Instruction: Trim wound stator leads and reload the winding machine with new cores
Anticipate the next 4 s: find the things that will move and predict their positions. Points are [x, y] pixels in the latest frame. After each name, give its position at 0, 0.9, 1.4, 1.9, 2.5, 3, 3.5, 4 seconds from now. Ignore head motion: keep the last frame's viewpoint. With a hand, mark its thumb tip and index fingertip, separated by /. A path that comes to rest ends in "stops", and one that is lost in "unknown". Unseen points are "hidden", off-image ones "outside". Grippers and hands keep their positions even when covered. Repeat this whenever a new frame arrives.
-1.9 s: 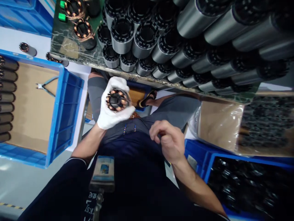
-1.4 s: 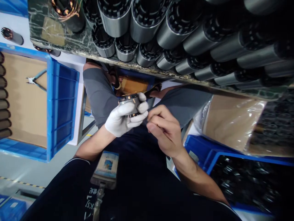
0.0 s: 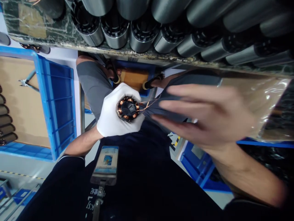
copper-wound stator: [128, 109] [149, 109] [151, 117] [149, 126] [128, 117] [48, 96] [52, 19] [48, 10]
copper-wound stator: [50, 6] [50, 6] [50, 6] [50, 6] [50, 6] outside [124, 120] [127, 104]
left hand: [140, 112]/[138, 107] [140, 102]/[142, 125] [157, 125]/[162, 115] [156, 129]/[154, 123] [137, 120]/[136, 114] [59, 98]/[47, 86] [70, 34]/outside [144, 132]/[137, 82]
right hand: [155, 109]/[160, 101] [159, 118]/[169, 127] [172, 125]/[171, 124] unknown

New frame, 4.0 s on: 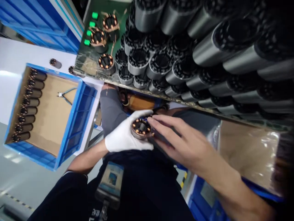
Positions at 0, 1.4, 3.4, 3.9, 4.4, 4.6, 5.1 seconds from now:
copper-wound stator: [142, 128] [154, 126] [154, 141] [152, 155] [155, 154] [157, 144] [140, 139]
left hand: [157, 154]/[153, 113] [160, 123]/[158, 127] unknown
right hand: [157, 137]/[147, 124] [167, 149]/[173, 160] [165, 145]/[180, 154] [171, 157]/[179, 162] [173, 154]/[184, 165] [180, 163]/[180, 155] [155, 141]/[159, 139]

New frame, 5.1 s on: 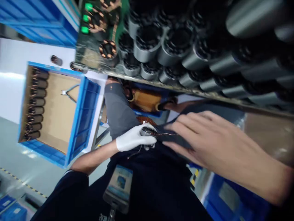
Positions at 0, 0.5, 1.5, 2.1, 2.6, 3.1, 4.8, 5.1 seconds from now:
copper-wound stator: [149, 135] [84, 99] [90, 48] stops
copper-wound stator: [97, 25] [117, 60] [151, 123] [158, 113] [174, 119] [155, 119] [163, 137] [166, 142]
left hand: [158, 138]/[153, 136] [87, 102]/[81, 90] [167, 157]/[166, 105] [166, 105]/[159, 105] [180, 131]/[178, 116] [162, 118]/[159, 112] [160, 134]/[162, 130] [172, 147]/[178, 133]

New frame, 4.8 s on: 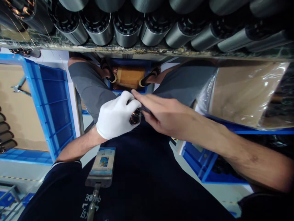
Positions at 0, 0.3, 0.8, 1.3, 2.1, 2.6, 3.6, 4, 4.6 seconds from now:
copper-wound stator: [135, 115] [131, 120] [142, 119] [149, 123] [117, 119] [81, 90] outside stops
copper-wound stator: outside outside outside outside outside outside [81, 107] [117, 98] [117, 95]
left hand: [134, 112]/[136, 107] [143, 122]/[144, 108] [148, 138]/[145, 114] [152, 124]/[152, 117] [122, 131]/[121, 111] unknown
right hand: [147, 110]/[133, 95] [144, 114]/[154, 120] [153, 113]/[163, 121] unknown

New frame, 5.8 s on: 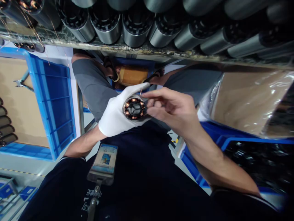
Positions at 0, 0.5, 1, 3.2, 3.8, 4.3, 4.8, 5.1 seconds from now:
copper-wound stator: [135, 109] [125, 114] [132, 113] [120, 113] [99, 117] [101, 103] [123, 106] [117, 97]
blue-handled wire cutters: [22, 83] [22, 83] [22, 83] [22, 83] outside [130, 108] [148, 110] [138, 99]
left hand: [152, 115]/[147, 87] [139, 117]/[136, 106] [135, 111]/[135, 107] [127, 124]/[123, 112] [103, 120]/[97, 113] [113, 102]/[99, 91] [139, 108]/[129, 91] [126, 96]/[118, 87]
right hand: [145, 110]/[145, 104] [163, 92]/[168, 93] [151, 111]/[140, 94] [39, 107]/[26, 93] [9, 99]/[0, 95] [132, 119]/[120, 104] [146, 119]/[135, 103] [132, 105]/[126, 96]

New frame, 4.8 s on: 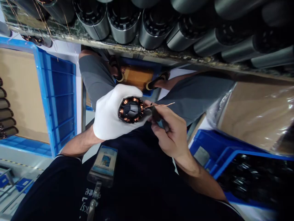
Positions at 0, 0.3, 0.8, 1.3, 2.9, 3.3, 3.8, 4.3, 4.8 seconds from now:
copper-wound stator: [131, 110] [122, 100] [131, 107] [136, 111] [145, 116] [139, 128] [15, 137] [6, 139] outside
blue-handled wire cutters: [156, 115] [145, 103] [146, 91] [155, 118] [163, 114] [142, 110] [128, 91] [131, 99] [135, 110]
left hand: [148, 114]/[141, 96] [133, 100]/[126, 90] [135, 118]/[126, 95] [147, 126]/[148, 113] [155, 119]/[154, 125] [135, 137]/[141, 130] [33, 134]/[28, 135] [25, 134]/[7, 136] [31, 16]/outside
right hand: [152, 125]/[144, 108] [138, 108]/[133, 99] [134, 118]/[135, 102] [160, 122]/[145, 108] [149, 129]/[146, 104] [140, 129]/[137, 123] [122, 103]/[124, 103] unknown

